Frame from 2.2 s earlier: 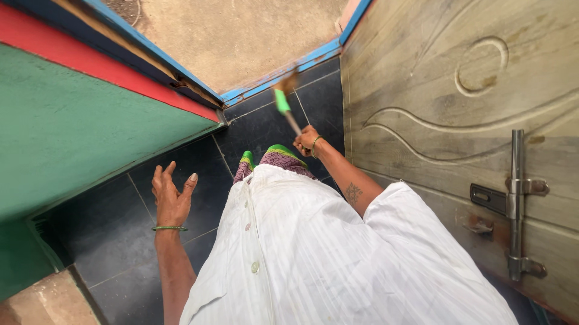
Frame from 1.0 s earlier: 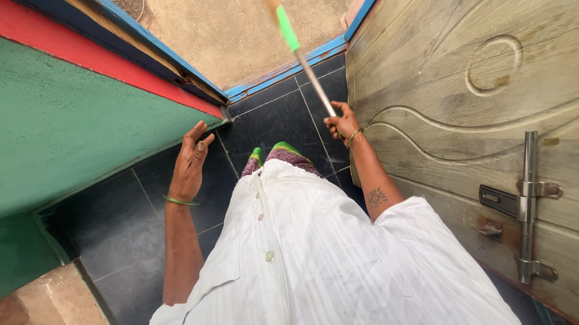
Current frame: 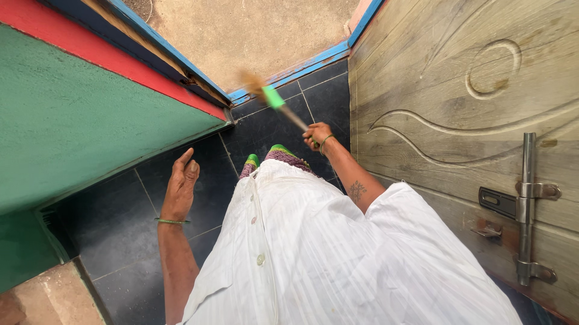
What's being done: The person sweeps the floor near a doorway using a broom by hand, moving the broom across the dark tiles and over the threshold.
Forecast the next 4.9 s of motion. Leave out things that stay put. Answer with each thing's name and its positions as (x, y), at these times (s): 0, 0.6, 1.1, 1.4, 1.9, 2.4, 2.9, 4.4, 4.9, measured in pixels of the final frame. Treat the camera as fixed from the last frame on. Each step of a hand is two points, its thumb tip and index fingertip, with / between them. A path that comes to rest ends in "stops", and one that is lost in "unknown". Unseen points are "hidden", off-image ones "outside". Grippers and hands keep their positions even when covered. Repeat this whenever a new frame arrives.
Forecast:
grass broom with green and metal handle: (280, 105) (310, 105) (335, 66) (297, 99) (275, 113) (346, 84) (283, 64) (354, 60) (284, 73)
left hand: (196, 163)/(193, 151) (202, 154)/(200, 142) (193, 159)/(190, 147) (196, 159)/(193, 145) (203, 155)/(199, 140) (199, 158)/(195, 144) (203, 157)/(198, 142) (199, 167)/(193, 152) (205, 159)/(198, 145)
right hand: (304, 137)/(305, 128) (318, 140)/(322, 130) (330, 120)/(337, 107) (310, 136)/(314, 124) (305, 140)/(304, 135) (336, 126)/(346, 118) (314, 123)/(317, 108) (344, 112)/(351, 104) (317, 129)/(321, 114)

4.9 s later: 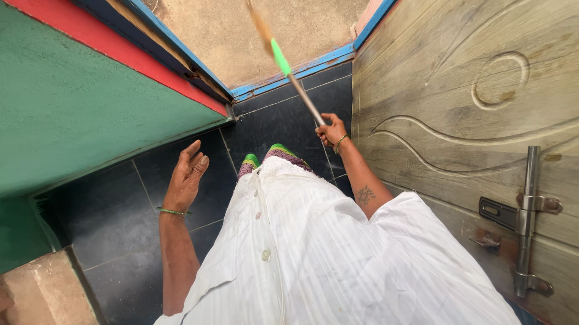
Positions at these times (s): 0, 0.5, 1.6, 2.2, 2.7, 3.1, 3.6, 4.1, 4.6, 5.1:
grass broom with green and metal handle: (288, 73) (343, 99) (356, 62) (265, 97) (292, 106) (356, 59) (281, 68) (342, 92) (296, 73) (275, 122)
left hand: (207, 158)/(199, 143) (198, 165)/(194, 151) (200, 165)/(195, 148) (205, 164)/(201, 147) (203, 164)/(199, 148) (198, 160)/(194, 145) (202, 157)/(198, 142) (196, 163)/(191, 148) (221, 146)/(219, 130) (208, 159)/(205, 143)
right hand: (318, 131)/(322, 116) (334, 111)/(321, 124) (344, 124)/(352, 115) (298, 142)/(301, 131) (312, 128)/(313, 127) (347, 111)/(353, 103) (319, 123)/(321, 109) (327, 124)/(335, 113) (324, 136)/(329, 121) (299, 160)/(302, 149)

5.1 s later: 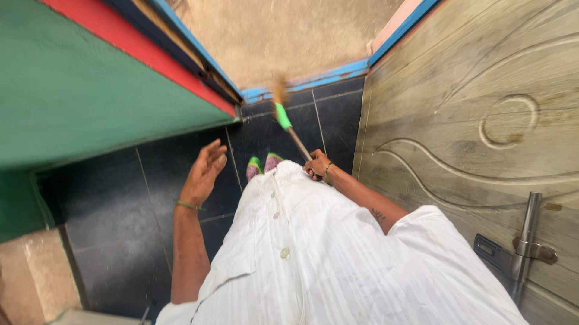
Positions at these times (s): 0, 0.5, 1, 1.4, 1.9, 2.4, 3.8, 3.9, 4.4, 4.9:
grass broom with green and metal handle: (287, 126) (304, 111) (363, 102) (281, 111) (310, 104) (339, 114) (301, 123) (317, 122) (371, 92) (273, 102)
left hand: (223, 157)/(220, 141) (227, 158)/(223, 142) (225, 161)/(220, 147) (236, 158)/(231, 143) (219, 163)/(214, 149) (220, 165)/(215, 150) (234, 161)/(232, 145) (232, 162)/(229, 147) (230, 164)/(227, 149) (229, 169)/(224, 155)
right hand: (306, 166)/(310, 156) (331, 142)/(332, 143) (344, 146)/(342, 144) (314, 158)/(314, 160) (329, 142)/(330, 135) (330, 141)/(331, 142) (339, 144)/(343, 144) (353, 144)/(353, 145) (376, 139)/(381, 132) (313, 150)/(313, 138)

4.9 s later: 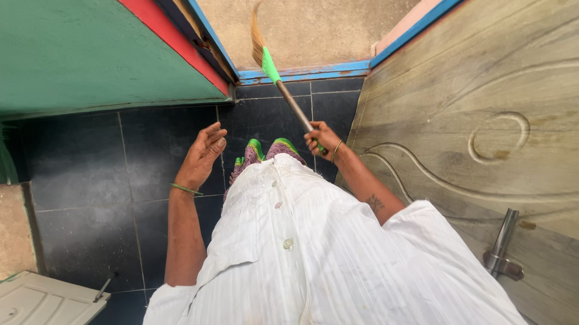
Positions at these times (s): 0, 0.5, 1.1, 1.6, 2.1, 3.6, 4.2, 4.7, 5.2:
grass broom with green and metal handle: (276, 79) (308, 110) (337, 119) (271, 90) (352, 80) (298, 88) (286, 127) (291, 131) (290, 158)
left hand: (223, 139)/(219, 124) (217, 138)/(214, 123) (221, 137)/(218, 121) (225, 136)/(222, 120) (212, 144)/(209, 128) (209, 153)/(205, 138) (197, 160)/(195, 144) (168, 204)/(169, 187) (172, 218)/(174, 198)
right hand: (309, 135)/(309, 124) (332, 144)/(335, 139) (336, 147)/(336, 149) (310, 151)/(310, 137) (348, 136)/(355, 126) (311, 139)/(316, 128) (312, 150)/(314, 150) (299, 181)/(307, 172) (304, 192)/(302, 195)

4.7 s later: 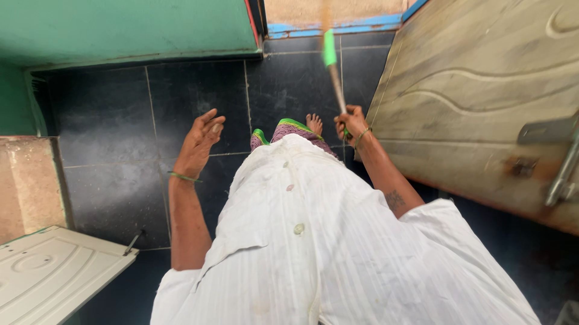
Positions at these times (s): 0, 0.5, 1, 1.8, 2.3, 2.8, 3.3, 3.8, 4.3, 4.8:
grass broom with green and metal handle: (331, 63) (327, 97) (350, 122) (243, 128) (189, 203) (205, 151) (147, 253) (209, 167) (218, 207) (314, 115)
left hand: (218, 124)/(215, 111) (222, 139)/(220, 124) (263, 130)/(259, 115) (264, 156)/(272, 155) (199, 222)/(203, 222) (210, 196)/(217, 195) (177, 231)/(176, 236) (213, 203)/(216, 205) (253, 202)/(253, 209) (306, 172)/(314, 173)
right hand: (339, 119)/(347, 110) (340, 134)/(338, 137) (340, 139)/(344, 144) (269, 162)/(269, 174) (310, 121)/(301, 123) (270, 140)/(265, 140) (254, 154)/(247, 162) (282, 171)/(276, 172) (343, 190)/(326, 186) (391, 187)/(369, 184)

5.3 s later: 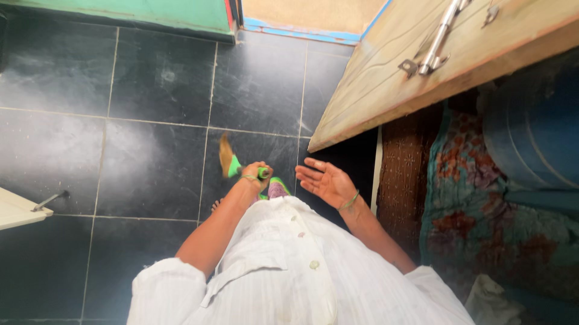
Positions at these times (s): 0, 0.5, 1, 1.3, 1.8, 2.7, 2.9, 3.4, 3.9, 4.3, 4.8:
grass broom with green and metal handle: (236, 168) (289, 74) (277, 132) (295, 186) (269, 143) (257, 117) (250, 60) (237, 98) (338, 35) (301, 31) (292, 52)
left hand: (263, 159)/(262, 160) (282, 129)/(278, 133) (271, 154)/(270, 167) (229, 137)/(241, 136) (146, 105)/(164, 106) (113, 72)/(126, 69) (102, 69)/(113, 65) (92, 85)/(101, 82) (87, 87)/(96, 84) (132, 72)/(145, 69) (128, 82)/(141, 79)
right hand: (324, 161)/(306, 160) (311, 145)/(294, 146) (266, 149)/(257, 153) (288, 193)/(281, 193) (257, 139)/(258, 142) (246, 124)/(248, 128) (247, 110)/(250, 114) (257, 109)/(262, 111) (313, 80)/(323, 71) (296, 80)/(308, 70) (270, 75)/(281, 72)

